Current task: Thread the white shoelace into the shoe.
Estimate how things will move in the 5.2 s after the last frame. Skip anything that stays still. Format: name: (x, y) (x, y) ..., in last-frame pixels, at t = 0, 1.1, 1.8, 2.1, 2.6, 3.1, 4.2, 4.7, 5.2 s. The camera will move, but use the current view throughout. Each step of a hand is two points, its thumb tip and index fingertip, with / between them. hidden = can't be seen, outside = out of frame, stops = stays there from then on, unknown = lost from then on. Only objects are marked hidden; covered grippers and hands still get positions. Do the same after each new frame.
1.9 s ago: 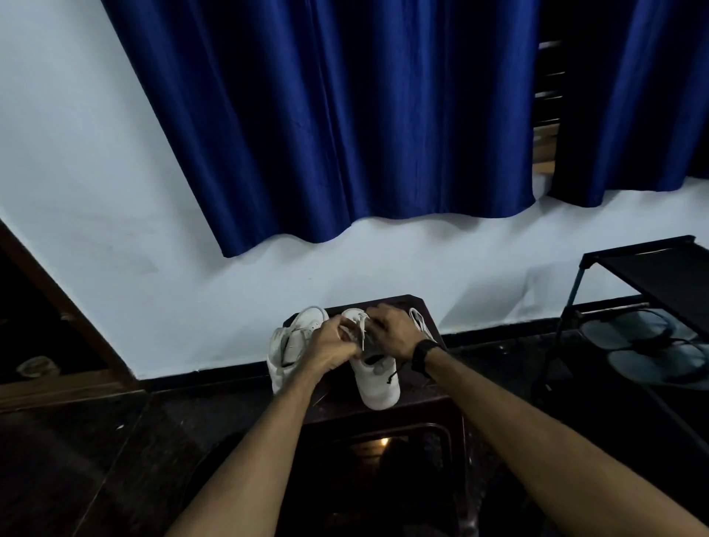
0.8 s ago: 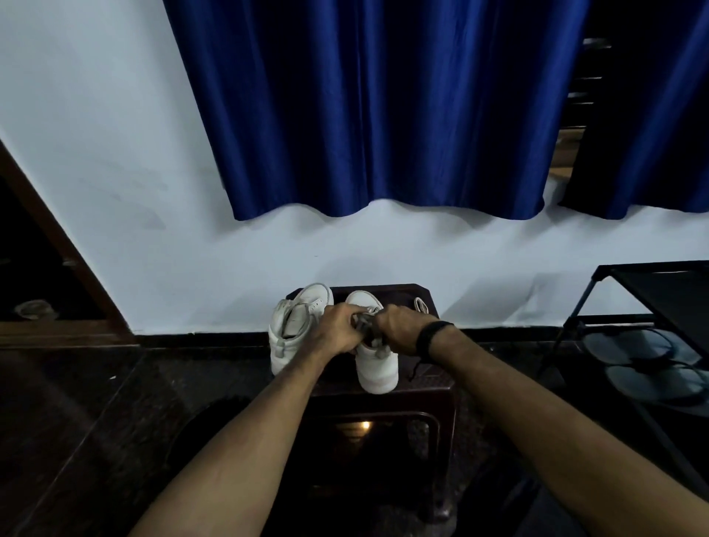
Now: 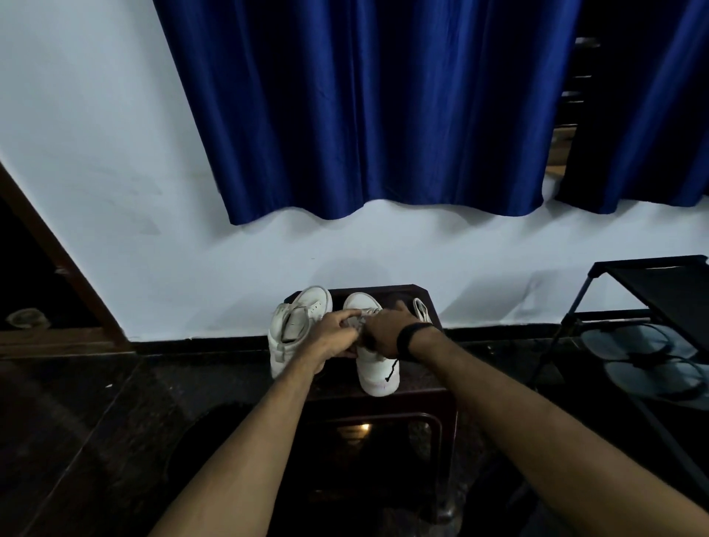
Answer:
white laced sneaker: (373, 347) (368, 335) (359, 322) (365, 328) stops
white unlaced sneaker: (296, 328) (291, 333) (319, 332) stops
white shoelace: (422, 312) (422, 312) (422, 312) (426, 321) (428, 335) (364, 314) (374, 395) (395, 378) (340, 317)
left hand: (358, 336)/(368, 314) (342, 317)/(340, 310) (320, 335)/(307, 343) (321, 331)/(305, 343) (326, 330)/(306, 321) (357, 297)/(361, 298) (293, 248)/(303, 250) (361, 250)/(367, 276) (297, 302)/(296, 284)
right hand: (372, 339)/(365, 326) (373, 348)/(375, 345) (361, 337)/(359, 328) (421, 335)/(429, 314) (432, 350)/(426, 339) (384, 328)/(387, 304) (353, 265)/(351, 285) (345, 237)/(344, 260) (374, 266)/(374, 288)

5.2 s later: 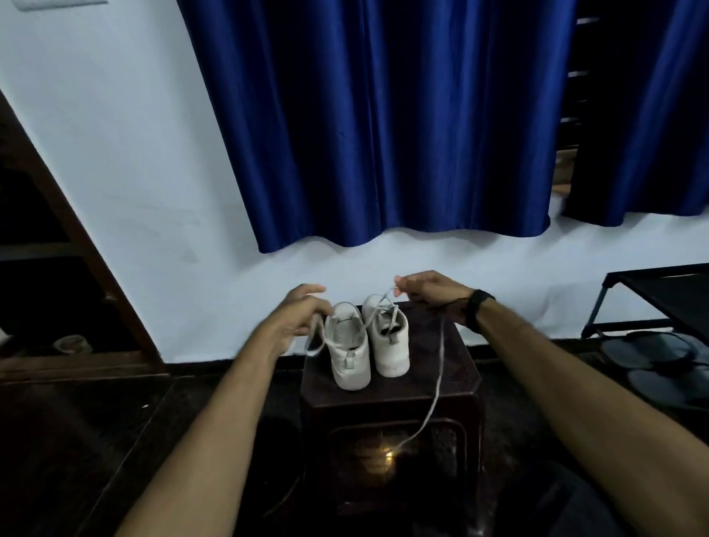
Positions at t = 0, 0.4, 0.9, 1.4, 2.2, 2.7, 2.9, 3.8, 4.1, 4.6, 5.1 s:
white shoelace: (371, 316) (329, 350) (341, 291) (344, 316) (350, 381) (362, 392) (363, 395) (368, 394) stops
left hand: (330, 311)/(328, 295) (258, 286)/(267, 299) (381, 302)/(382, 316) (347, 311)/(342, 326) (352, 310)/(351, 293) (336, 295)/(332, 301) (339, 292)/(334, 301) (331, 330)/(335, 329) (336, 339)/(337, 321) (338, 339)/(340, 328) (333, 328)/(332, 319)
right hand: (396, 277)/(397, 296) (387, 282)/(391, 298) (364, 259)/(359, 267) (398, 271)/(396, 275) (365, 304)/(355, 289) (355, 293)/(351, 303) (362, 294)/(349, 291) (340, 310)/(339, 312) (344, 307)/(341, 310) (344, 311)/(339, 314) (341, 315)/(332, 318)

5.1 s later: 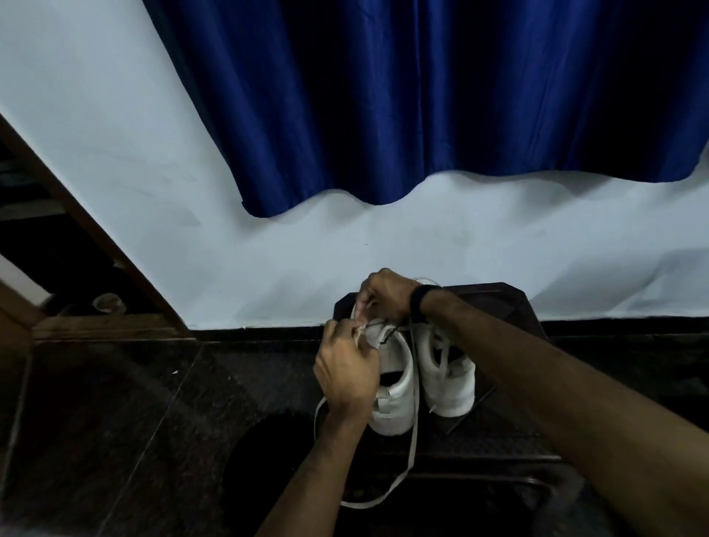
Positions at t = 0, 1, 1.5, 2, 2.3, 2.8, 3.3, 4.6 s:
white unlaced sneaker: (389, 365) (384, 366) (385, 367) (384, 367) (384, 366) (383, 367) (385, 371) (370, 375)
white shoelace: (413, 445) (414, 452) (414, 454) (414, 455) (414, 453) (415, 453) (412, 456) (397, 387)
left hand: (360, 339)/(359, 326) (366, 335)/(372, 322) (363, 330)/(374, 322) (358, 328)/(371, 321) (365, 325)/(372, 321) (351, 321)/(361, 326) (384, 325)/(382, 315) (339, 303)/(348, 312)
right hand: (372, 314)/(360, 320) (364, 313)/(366, 303) (369, 316)/(384, 302) (364, 321)/(385, 310) (367, 318)/(386, 306) (369, 317)/(384, 308) (376, 306)/(389, 297) (415, 282)/(438, 283)

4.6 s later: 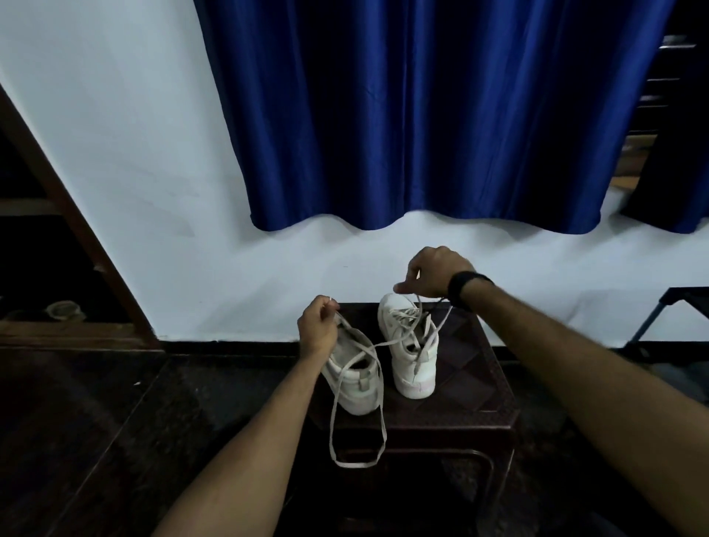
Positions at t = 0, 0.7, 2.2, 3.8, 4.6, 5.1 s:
left hand: (330, 304)/(337, 312) (359, 299)/(352, 299) (350, 310)/(340, 316) (360, 326)/(353, 335) (367, 339)/(362, 337) (364, 336)/(358, 336)
right hand: (394, 286)/(411, 288) (366, 303)/(350, 289) (392, 263)/(380, 278) (375, 329)/(371, 327) (376, 334)/(374, 328) (376, 325)/(370, 329)

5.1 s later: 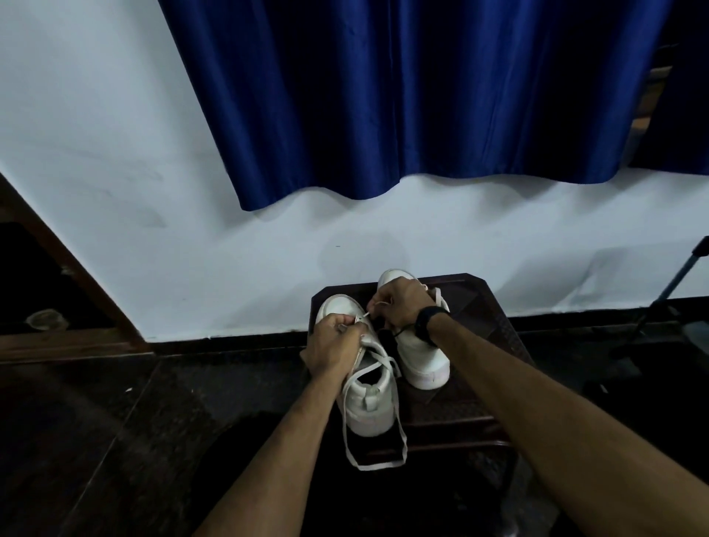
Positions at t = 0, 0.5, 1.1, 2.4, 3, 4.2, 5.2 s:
left hand: (363, 322)/(357, 321) (347, 326)/(352, 318) (352, 327)/(357, 314) (340, 267)/(344, 265) (325, 302)/(333, 304) (352, 344)/(349, 322) (353, 341)/(336, 318)
right hand: (376, 307)/(370, 313) (370, 308)/(363, 312) (370, 307)/(362, 309) (374, 313)/(393, 321) (374, 326)/(384, 322) (344, 243)/(340, 274) (374, 283)/(376, 305)

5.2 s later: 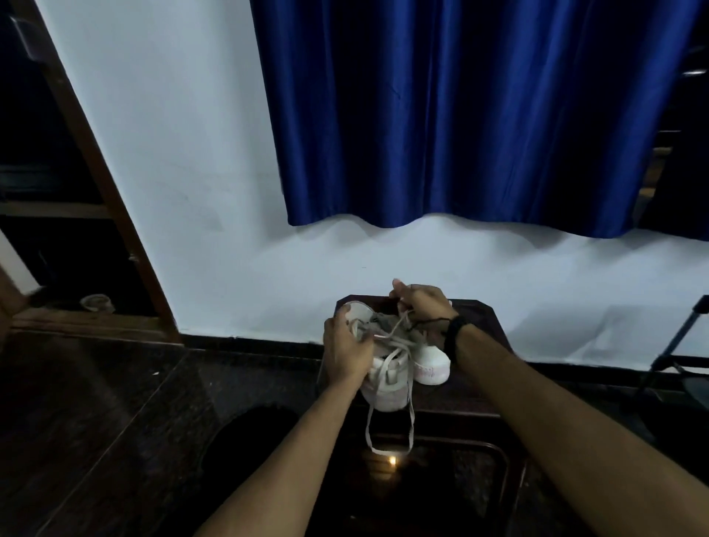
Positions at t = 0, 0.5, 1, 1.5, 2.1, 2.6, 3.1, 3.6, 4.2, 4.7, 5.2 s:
white shoelace: (397, 349) (403, 341) (390, 290) (394, 317) (385, 310) (388, 337) (384, 338) (369, 333) (383, 292) (381, 289) (375, 314)
left hand: (368, 330)/(357, 311) (394, 335)/(390, 348) (363, 194)/(381, 215) (368, 318)/(368, 310) (381, 330)/(380, 318) (381, 330)/(379, 311) (376, 329)/(379, 342) (370, 292)/(369, 289) (384, 353)/(366, 366) (384, 317)/(386, 316) (361, 328)/(367, 307)
right hand: (392, 282)/(391, 300) (404, 269)/(411, 271) (435, 271)/(419, 262) (410, 218)/(391, 204) (366, 112)/(358, 74) (375, 304)/(388, 295) (382, 285)/(384, 310) (381, 314)/(396, 321) (377, 281)/(382, 267) (368, 255)/(372, 241) (369, 326)/(364, 310)

